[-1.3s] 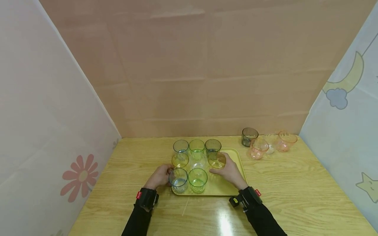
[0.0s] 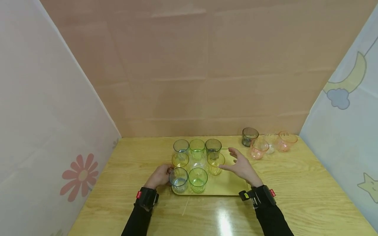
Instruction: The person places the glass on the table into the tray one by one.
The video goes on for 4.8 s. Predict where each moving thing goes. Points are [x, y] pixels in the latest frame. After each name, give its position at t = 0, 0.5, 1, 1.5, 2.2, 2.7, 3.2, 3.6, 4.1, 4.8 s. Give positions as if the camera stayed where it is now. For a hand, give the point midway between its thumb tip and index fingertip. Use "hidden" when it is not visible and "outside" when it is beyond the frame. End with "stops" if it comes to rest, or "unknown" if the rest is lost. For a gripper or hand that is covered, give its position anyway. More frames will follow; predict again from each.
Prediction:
pink glass: [259, 149] [259, 149] [259, 149] [259, 148] [254, 149] [251, 150] [245, 151] [240, 157] [239, 163] [227, 176]
right hand: [228, 158] [253, 146] [265, 146] [265, 145] [258, 146] [255, 145] [247, 149] [241, 155] [238, 163] [228, 179]

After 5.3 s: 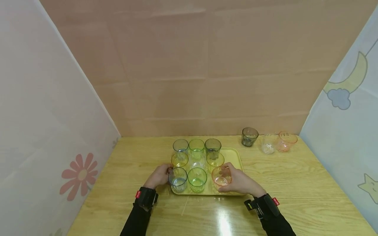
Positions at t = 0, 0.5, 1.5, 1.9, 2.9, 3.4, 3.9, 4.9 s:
pink glass: [286, 142] [286, 142] [286, 142] [286, 142] [286, 142] [287, 141] [288, 142] [297, 140]
right hand: [224, 182] [225, 183] [240, 168] [268, 150] [298, 143] [296, 136] [297, 139] [302, 134]

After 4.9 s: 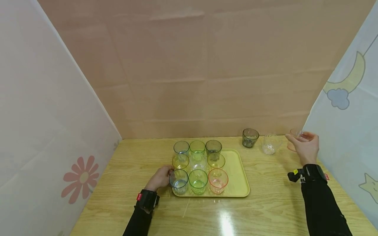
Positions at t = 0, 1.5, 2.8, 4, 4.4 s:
pink glass: [297, 140] [255, 140] [233, 149] [230, 150] [230, 150]
right hand: [303, 135] [256, 137] [233, 148] [239, 144] [252, 140]

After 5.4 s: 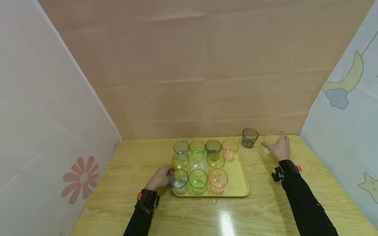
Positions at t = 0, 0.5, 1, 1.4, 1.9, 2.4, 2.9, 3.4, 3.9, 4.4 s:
clear glass: [270, 144] [270, 144] [270, 144] [272, 143] [269, 145] [259, 151] [250, 154] [241, 160] [236, 163] [235, 163]
right hand: [278, 136] [276, 139] [278, 136] [279, 137] [272, 140] [261, 146] [251, 151] [242, 158] [237, 163] [236, 164]

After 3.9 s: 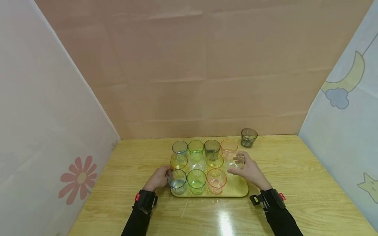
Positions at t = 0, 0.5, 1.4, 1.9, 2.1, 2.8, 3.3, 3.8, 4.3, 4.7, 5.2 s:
dark gray glass: [249, 138] [249, 138] [249, 138] [249, 138] [249, 138] [249, 138] [249, 137] [248, 137] [251, 137] [253, 140] [255, 147]
right hand: [236, 163] [235, 165] [236, 164] [245, 156] [252, 149] [261, 135] [255, 134] [253, 134] [255, 133] [255, 136] [256, 144]

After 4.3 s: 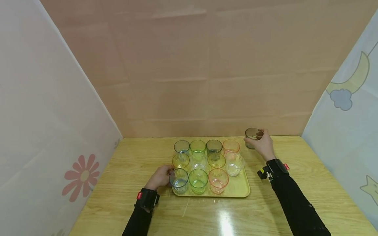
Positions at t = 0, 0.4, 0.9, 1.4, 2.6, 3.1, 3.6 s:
dark gray glass: [253, 138] [255, 141] [257, 147] [257, 153] [248, 163] [244, 173] hidden
right hand: [257, 133] [257, 136] [258, 145] [258, 150] [248, 161] [246, 173] unknown

